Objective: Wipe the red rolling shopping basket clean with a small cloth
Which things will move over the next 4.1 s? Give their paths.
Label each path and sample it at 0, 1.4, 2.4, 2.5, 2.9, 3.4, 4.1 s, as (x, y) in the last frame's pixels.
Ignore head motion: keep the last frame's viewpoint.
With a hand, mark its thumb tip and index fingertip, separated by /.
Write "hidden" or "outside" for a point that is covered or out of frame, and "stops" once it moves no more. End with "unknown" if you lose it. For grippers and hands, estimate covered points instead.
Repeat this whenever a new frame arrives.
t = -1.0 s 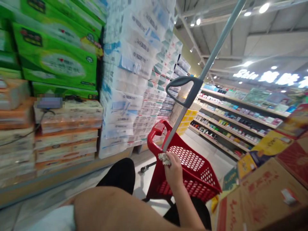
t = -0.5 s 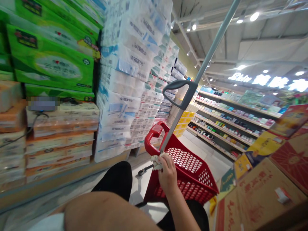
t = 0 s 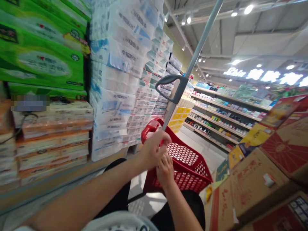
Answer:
small whitish cloth: (160, 154) (153, 166) (148, 179) (147, 173) (147, 168) (147, 169) (156, 157)
left hand: (168, 155)/(174, 155) (160, 143)/(157, 147) (157, 142)/(154, 146) stops
right hand: (158, 164)/(153, 157) (156, 168)/(153, 165) (152, 176)/(149, 175) (151, 174)/(149, 172) (149, 172)/(148, 168) (148, 170)/(147, 166) (159, 160)/(155, 154)

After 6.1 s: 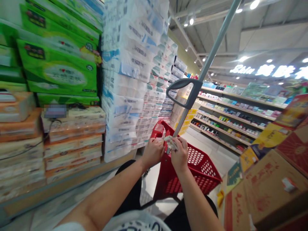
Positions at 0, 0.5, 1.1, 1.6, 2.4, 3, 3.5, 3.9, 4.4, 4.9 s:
red rolling shopping basket: (187, 164) (186, 163) (187, 160) (184, 160) (185, 156) stops
small whitish cloth: (171, 143) (170, 146) (171, 144) (168, 152) (175, 155) (175, 155) (172, 156) (174, 157) (174, 169) (171, 171)
right hand: (174, 144)/(172, 137) (174, 147)/(171, 140) (174, 148)/(173, 141) (172, 154)/(168, 149) (171, 161)/(167, 157) (178, 158)/(176, 152) (176, 160)/(172, 156) (177, 162)/(175, 158) (175, 170)/(174, 171) (173, 171)/(171, 172)

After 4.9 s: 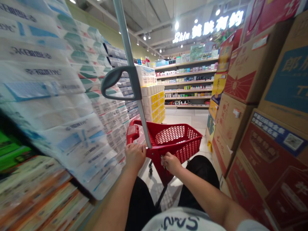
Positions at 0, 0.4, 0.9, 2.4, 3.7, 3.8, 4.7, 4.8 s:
red rolling shopping basket: (166, 144) (165, 142) (166, 135) (170, 124) (170, 120) (170, 120) (170, 128) (170, 128)
small whitish cloth: (164, 161) (164, 162) (162, 160) (159, 152) (151, 143) (149, 138) (149, 128) (149, 128)
left hand: (145, 145)/(144, 150) (145, 144)/(143, 148) (144, 138)/(143, 142) (149, 126)/(149, 129) (145, 121)/(146, 124) (146, 120)/(146, 124) (139, 125)/(140, 130) (138, 125)/(139, 129)
right hand: (165, 160)/(164, 162) (166, 162)/(163, 163) (164, 159)/(161, 159) (161, 153)/(158, 152) (152, 145)/(151, 145) (152, 142)/(149, 141) (152, 130)/(149, 127) (153, 130)/(150, 127)

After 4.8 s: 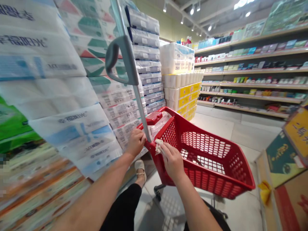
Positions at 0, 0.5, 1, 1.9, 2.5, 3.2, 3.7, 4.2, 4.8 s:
red rolling shopping basket: (196, 155) (193, 152) (192, 151) (186, 149) (180, 145) (178, 143) (178, 144) (177, 146) (175, 146)
small whitish cloth: (159, 146) (162, 147) (167, 148) (169, 149) (175, 155) (170, 156) (176, 158) (167, 163) (161, 168)
right hand: (165, 152)/(161, 145) (165, 150)/(161, 143) (170, 153)/(166, 144) (169, 162)/(166, 151) (177, 159)/(176, 151) (174, 160)/(170, 153) (179, 157)/(175, 153) (170, 164)/(165, 158) (163, 165)/(161, 159)

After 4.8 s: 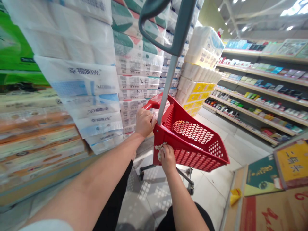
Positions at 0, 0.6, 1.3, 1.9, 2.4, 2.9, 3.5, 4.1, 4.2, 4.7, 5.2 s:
red rolling shopping basket: (183, 136) (184, 138) (184, 138) (184, 137) (186, 138) (189, 139) (190, 138) (188, 137) (189, 137) (184, 136) (181, 133)
small whitish cloth: (161, 151) (154, 151) (150, 155) (151, 156) (154, 150) (156, 141) (168, 141) (185, 146) (183, 138) (185, 143) (175, 141)
left hand: (155, 117)/(154, 122) (154, 117)/(153, 123) (153, 118)/(152, 123) (153, 119)/(153, 124) (154, 119)/(153, 124) (154, 119)/(153, 125) (157, 120)/(155, 126) (157, 119)/(156, 124) (157, 119)/(156, 124) (154, 115)/(154, 118) (169, 126)/(165, 127)
right hand: (164, 150)/(163, 144) (156, 157)/(152, 151) (152, 159)/(148, 155) (152, 157)/(148, 153) (155, 151)/(151, 144) (159, 144)/(157, 136) (175, 139)/(171, 131) (190, 140)/(189, 134) (186, 141)/(185, 133) (188, 145)/(187, 137) (176, 146)/(175, 140)

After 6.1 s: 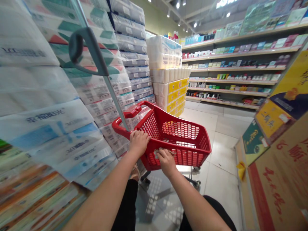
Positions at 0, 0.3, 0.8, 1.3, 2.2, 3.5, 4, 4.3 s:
small whitish cloth: (157, 153) (157, 154) (157, 156) (160, 158) (167, 155) (171, 151) (171, 153) (173, 154)
left hand: (150, 136)/(147, 138) (152, 137)/(148, 138) (154, 136)/(151, 137) (153, 137)/(150, 138) (146, 136)/(145, 138) (150, 139)/(152, 136) (156, 145)/(159, 137) (155, 146)/(160, 137)
right hand: (158, 155)/(155, 153) (159, 154)/(156, 153) (157, 157)/(154, 155) (162, 157)/(158, 156) (168, 155)/(165, 151) (173, 148)/(170, 145) (175, 151)/(171, 151) (176, 152)/(173, 151)

